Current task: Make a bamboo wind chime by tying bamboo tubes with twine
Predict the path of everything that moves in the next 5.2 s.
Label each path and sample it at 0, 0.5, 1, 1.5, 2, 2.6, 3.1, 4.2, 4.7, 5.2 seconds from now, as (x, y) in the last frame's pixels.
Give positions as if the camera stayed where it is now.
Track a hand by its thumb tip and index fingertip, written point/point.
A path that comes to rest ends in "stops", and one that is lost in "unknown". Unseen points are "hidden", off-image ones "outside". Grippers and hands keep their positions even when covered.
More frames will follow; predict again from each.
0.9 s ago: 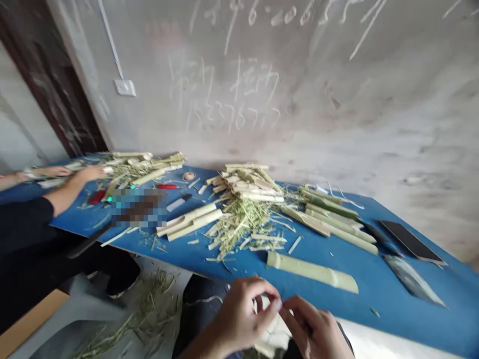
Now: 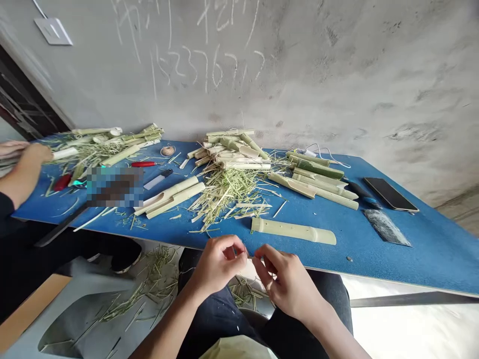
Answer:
length of jute twine: (245, 259) (245, 256) (250, 247) (252, 241) (250, 236) (202, 259) (262, 255) (216, 265) (216, 258) (216, 260)
thin wire threading needle: (251, 257) (258, 258) (257, 241) (258, 242) (256, 241) (261, 248) (266, 254) hidden hidden hidden
left hand: (248, 253)/(245, 260) (248, 243)/(243, 254) (255, 242)/(253, 253) (251, 232)/(250, 250) (244, 224)/(247, 236) (245, 250)/(253, 255) (259, 254)/(257, 265) (257, 302)/(245, 303) (248, 292)/(248, 299) (242, 296)/(245, 309)
right hand: (259, 262)/(259, 265) (266, 245)/(266, 256) (263, 241)/(259, 244) (261, 248)/(256, 247) (262, 247)/(257, 253) (254, 252)/(250, 259) (269, 258)/(265, 264) unknown

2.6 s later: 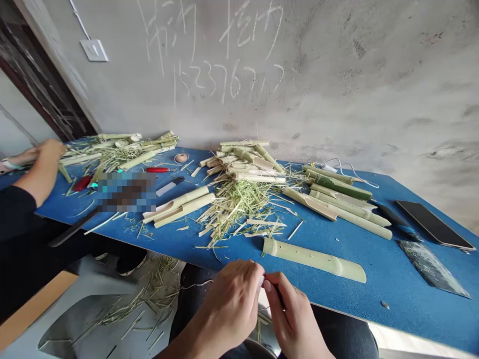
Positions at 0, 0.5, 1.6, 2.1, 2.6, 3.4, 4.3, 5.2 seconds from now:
length of jute twine: (206, 284) (274, 289) (221, 291) (221, 283) (221, 286) (228, 298) (258, 315) (247, 282)
thin wire threading needle: (274, 280) (280, 289) hidden hidden hidden hidden (262, 310) (266, 266)
left hand: (255, 279)/(264, 287) (271, 288)/(269, 301) (267, 349)/(252, 348) (256, 334)/(256, 342) (250, 341)/(252, 358) (238, 352)/outside (250, 322)/(256, 323) (235, 275)/(239, 295)
right hand: (265, 284)/(260, 292) (284, 295)/(278, 302) unknown

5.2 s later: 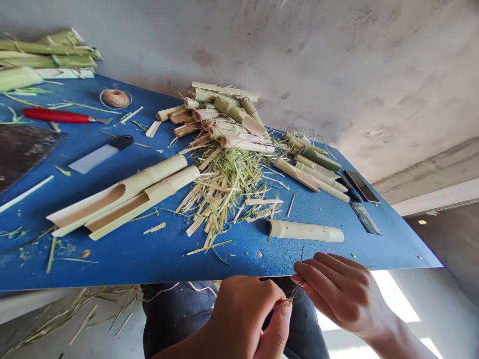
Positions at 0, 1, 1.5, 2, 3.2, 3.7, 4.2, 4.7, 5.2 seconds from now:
length of jute twine: (289, 297) (283, 296) (286, 323) (197, 296) (189, 303) (193, 298) (214, 290) (216, 299) (243, 293)
thin wire threading needle: (301, 267) (285, 281) (295, 322) hidden (253, 319) (252, 312) (271, 307) (287, 331) (334, 279)
left hand: (283, 301)/(283, 318) (266, 298)/(277, 309) (274, 321)/(283, 331) (252, 325)/(254, 331) (246, 315)/(247, 323) (241, 311)/(245, 320) (256, 316)/(262, 315) (271, 335)/(274, 336) (313, 327)/(318, 330)
right hand: (296, 271)/(296, 275) (299, 287)/(293, 304) (309, 320)/(298, 331) unknown

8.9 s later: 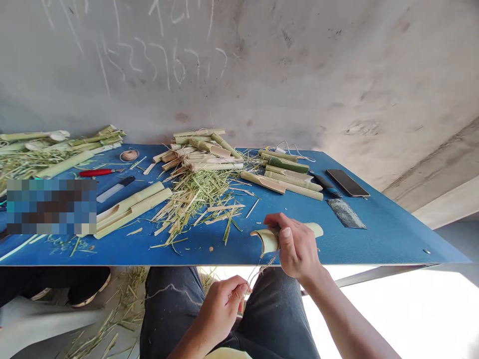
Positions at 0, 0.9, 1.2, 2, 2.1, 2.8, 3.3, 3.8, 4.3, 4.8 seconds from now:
split bamboo piece with drilled holes: (289, 235) (277, 232) (277, 232) (277, 232) (277, 232) (281, 237) (280, 231) stops
length of jute twine: (258, 272) (245, 272) (244, 265) (213, 240) (229, 234) (257, 250) (252, 244) (251, 249) (250, 218) (247, 234)
thin wire threading needle: (248, 284) (244, 284) (254, 309) hidden hidden hidden hidden hidden hidden hidden
left hand: (250, 279)/(250, 298) (236, 295)/(238, 314) (216, 294)/(218, 292) (129, 208)/(124, 216) (187, 167)/(176, 184) (250, 258)/(247, 243) (242, 235)/(243, 225) (266, 215)/(262, 202) (265, 127)/(268, 131) (233, 141)/(233, 136)
right hand: (278, 227)/(262, 227) (251, 280)/(246, 285) (252, 277)/(257, 299) (272, 284)/(273, 301) (264, 286)/(267, 304) (252, 292)/(254, 311) (222, 304)/(224, 292) (222, 306)/(225, 296) (222, 302)/(225, 302) (218, 292)/(217, 300)

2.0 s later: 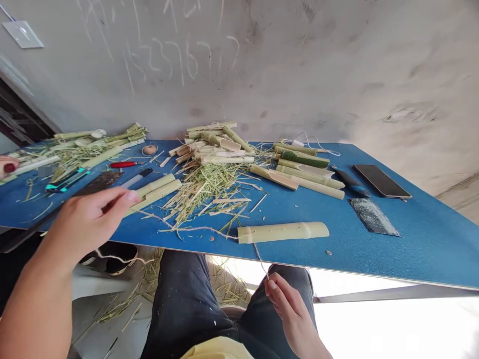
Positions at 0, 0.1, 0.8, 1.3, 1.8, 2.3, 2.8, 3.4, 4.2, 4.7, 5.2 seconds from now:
length of jute twine: (210, 230) (225, 226) (259, 247) (260, 242) (254, 245) (254, 213) (254, 230) (243, 232) (236, 259) (243, 257) (244, 256)
left hand: (133, 194)/(133, 201) (181, 157)/(175, 174) (247, 253)/(246, 238) (242, 229)/(244, 220) (268, 211)/(266, 197) (272, 117)/(274, 120) (238, 133)/(238, 128) (118, 280)/(134, 280) (167, 297)/(176, 312) (171, 295)/(177, 309) (185, 278)/(199, 288)
right hand: (268, 282)/(269, 300) (260, 283)/(263, 302) (249, 288)/(250, 307) (224, 295)/(227, 285) (224, 297)/(228, 288) (224, 293)/(227, 294) (220, 283)/(219, 290) (191, 272)/(185, 290) (173, 279)/(166, 298) (179, 282)/(175, 304) (173, 293)/(175, 314)

